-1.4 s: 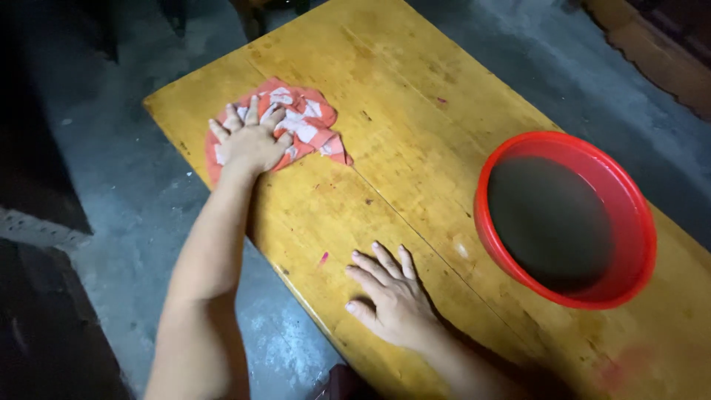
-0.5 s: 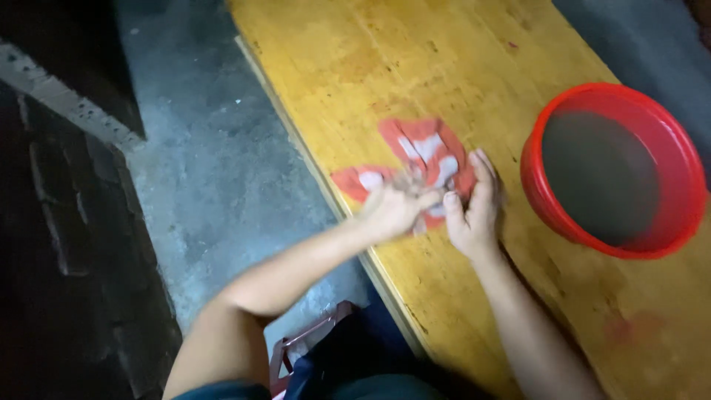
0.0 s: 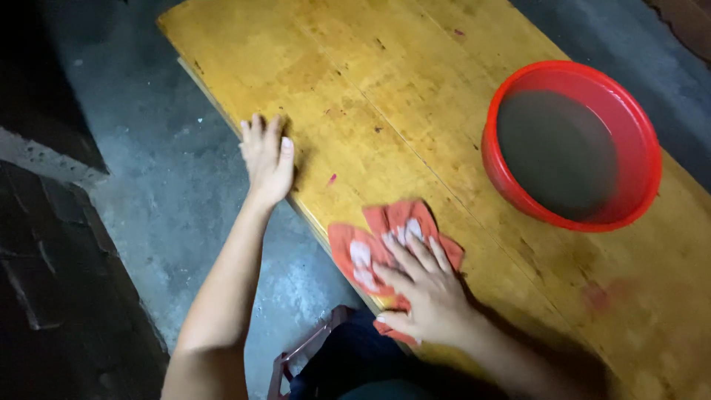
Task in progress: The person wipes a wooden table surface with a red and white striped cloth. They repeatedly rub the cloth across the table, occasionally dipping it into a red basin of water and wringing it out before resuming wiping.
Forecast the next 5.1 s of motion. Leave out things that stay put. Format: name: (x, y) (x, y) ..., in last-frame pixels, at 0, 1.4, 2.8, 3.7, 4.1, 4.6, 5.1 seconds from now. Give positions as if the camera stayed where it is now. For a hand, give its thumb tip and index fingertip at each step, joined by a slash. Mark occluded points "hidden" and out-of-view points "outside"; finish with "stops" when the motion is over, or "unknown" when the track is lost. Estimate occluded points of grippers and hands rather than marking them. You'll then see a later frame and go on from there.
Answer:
red and white striped cloth: (394, 256) (271, 197) (274, 169) (307, 177) (245, 125) (254, 132) (301, 174)
left hand: (287, 138)/(278, 116) (224, 214)/(228, 200) (291, 171)/(275, 155) (335, 192)/(320, 172) (262, 119)/(250, 102) (284, 140)/(269, 121) (324, 185)/(328, 174)
right hand: (381, 316)/(375, 267) (423, 281)/(419, 245) (395, 297)/(386, 238) (404, 290)/(397, 235) (408, 285)/(396, 231) (401, 282)/(387, 229) (395, 278)/(384, 225)

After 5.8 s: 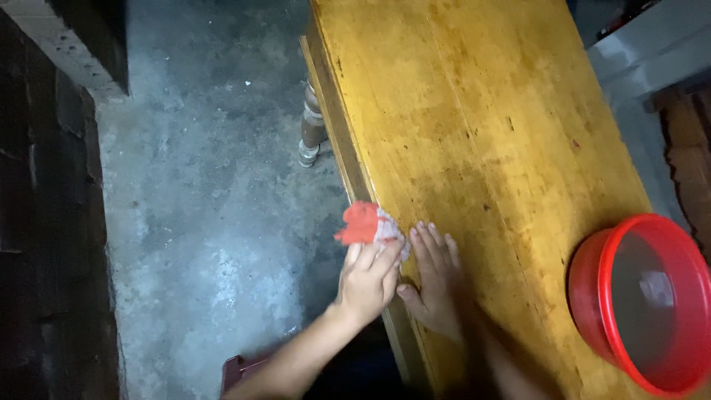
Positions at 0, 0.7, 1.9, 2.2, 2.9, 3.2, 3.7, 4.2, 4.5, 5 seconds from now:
red and white striped cloth: (372, 230) (353, 204) (359, 306) (375, 299) (357, 242) (374, 263) (348, 235) (344, 168) (319, 102) (296, 19)
left hand: (390, 260)/(399, 244) (381, 236)/(381, 219) (378, 353)/(388, 341) (403, 314)/(406, 313) (383, 266)/(373, 245) (399, 296)/(400, 274) (366, 266)/(366, 241) (359, 177)/(355, 163) (331, 103)/(328, 92) (307, 22)/(303, 13)
right hand: (397, 285)/(413, 234) (395, 276)/(406, 216) (418, 241)/(417, 198) (432, 244)/(422, 203) (440, 245)/(426, 205) (436, 246)/(427, 206) (436, 241)/(426, 206) (430, 245)/(419, 208) (395, 244)/(403, 208) (374, 268)/(386, 222)

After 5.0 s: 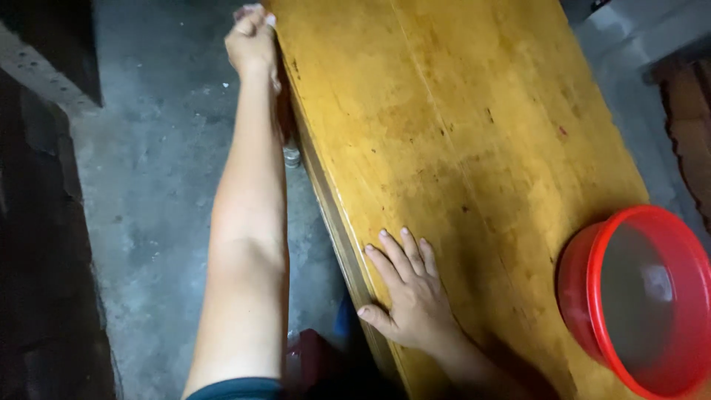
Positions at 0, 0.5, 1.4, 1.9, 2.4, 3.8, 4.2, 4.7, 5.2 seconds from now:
red and white striped cloth: (256, 20) (297, 166) (379, 327) (360, 217) (379, 329) (354, 267) (358, 299) (361, 318) (372, 340)
left hand: (268, 22)/(262, 12) (318, 181)/(312, 161) (397, 362)/(402, 344) (360, 239)/(378, 221) (357, 312)/(387, 254) (332, 209)/(331, 201) (331, 211)/(328, 201) (338, 258)/(350, 248) (357, 311)/(361, 296)
right hand: (358, 308)/(371, 249) (369, 311)/(371, 257) (444, 300)/(424, 258) (477, 313)/(453, 263) (376, 318)/(392, 285) (362, 320)/(352, 292) (358, 347)/(350, 317) (382, 349)/(374, 330) (393, 360)/(394, 340)

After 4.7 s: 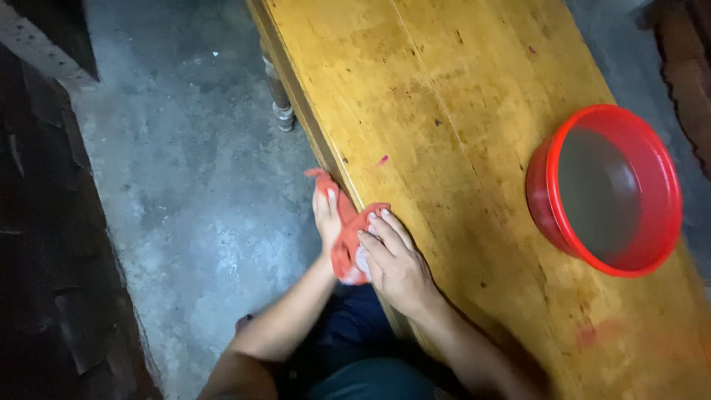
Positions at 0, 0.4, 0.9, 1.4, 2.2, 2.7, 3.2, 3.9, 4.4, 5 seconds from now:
red and white striped cloth: (350, 233) (357, 241) (337, 155) (345, 182) (348, 220) (338, 257) (381, 244) (342, 81) (388, 107) (386, 109)
left hand: (327, 189)/(339, 182) (345, 224)/(347, 210) (343, 149)/(329, 127) (357, 192)/(348, 167) (335, 208)/(357, 208) (361, 292)/(354, 264) (388, 279)/(398, 261) (361, 58)/(346, 36) (310, 92)/(337, 50) (312, 93)/(337, 44)
right hand: (367, 249)/(358, 232) (375, 250)/(374, 231) (378, 246)/(385, 224) (393, 236)/(398, 214) (435, 228)/(423, 210) (437, 223)/(424, 206) (419, 232)/(407, 216) (338, 210)/(373, 160) (329, 153)/(343, 118) (335, 142)/(344, 111)

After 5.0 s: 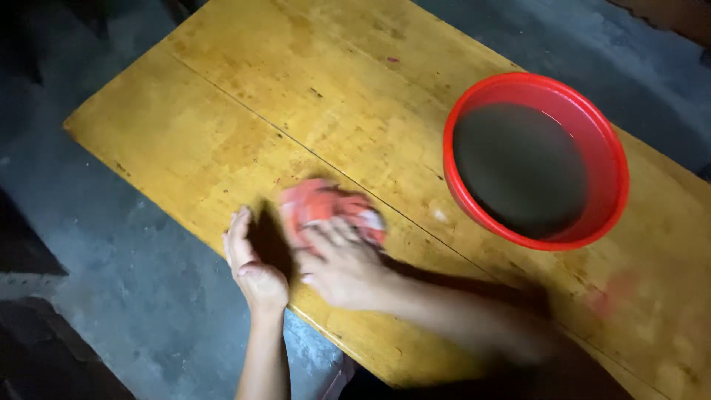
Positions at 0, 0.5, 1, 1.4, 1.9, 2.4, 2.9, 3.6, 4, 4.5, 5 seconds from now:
red and white striped cloth: (330, 217) (376, 103) (415, 225) (514, 305) (394, 281) (554, 299) (597, 246) (592, 192) (697, 203) (657, 227) outside
left hand: (242, 282)/(251, 211) (260, 251)/(242, 203) (276, 230)/(266, 206) (284, 226)/(271, 212) (278, 230)/(259, 220) (473, 354)/(476, 302) (548, 285)/(563, 250) (556, 280)/(563, 236) (558, 272)/(561, 235) (574, 281)/(581, 238) (570, 282)/(571, 247)
right hand: (306, 273)/(297, 245) (346, 131)/(361, 100) (397, 278)/(402, 237) (472, 354)/(489, 316) (375, 338)/(372, 295) (528, 332)/(545, 290) (553, 273)/(579, 239) (544, 199)/(555, 175) (663, 192)/(680, 178) (602, 228)/(605, 206) (697, 195)/outside

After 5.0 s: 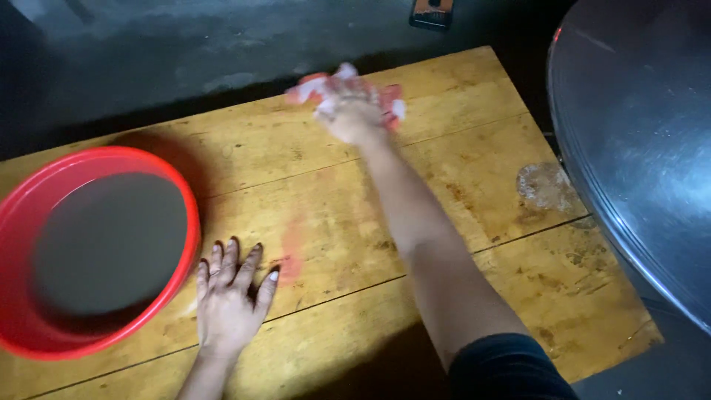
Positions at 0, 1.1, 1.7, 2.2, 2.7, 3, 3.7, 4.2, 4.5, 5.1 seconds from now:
red and white striped cloth: (349, 98) (390, 171) (494, 153) (573, 246) (605, 264) (606, 263) (606, 272) (441, 319) (502, 235) (462, 217)
left hand: (276, 277)/(255, 248) (269, 273)/(251, 252) (380, 285)/(369, 258) (401, 279)/(389, 246) (397, 263)/(386, 241) (399, 262)/(389, 241) (406, 257)/(394, 232) (380, 262)/(362, 231) (380, 258)/(367, 227) (303, 259)/(286, 232)
right hand: (317, 111)/(327, 85) (349, 209)/(359, 172) (464, 166)/(481, 136) (540, 280)/(557, 242) (561, 300)/(578, 268) (561, 297)/(580, 265) (557, 293)/(581, 263) (440, 344)/(442, 340) (462, 214)/(488, 195) (423, 231)/(438, 194)

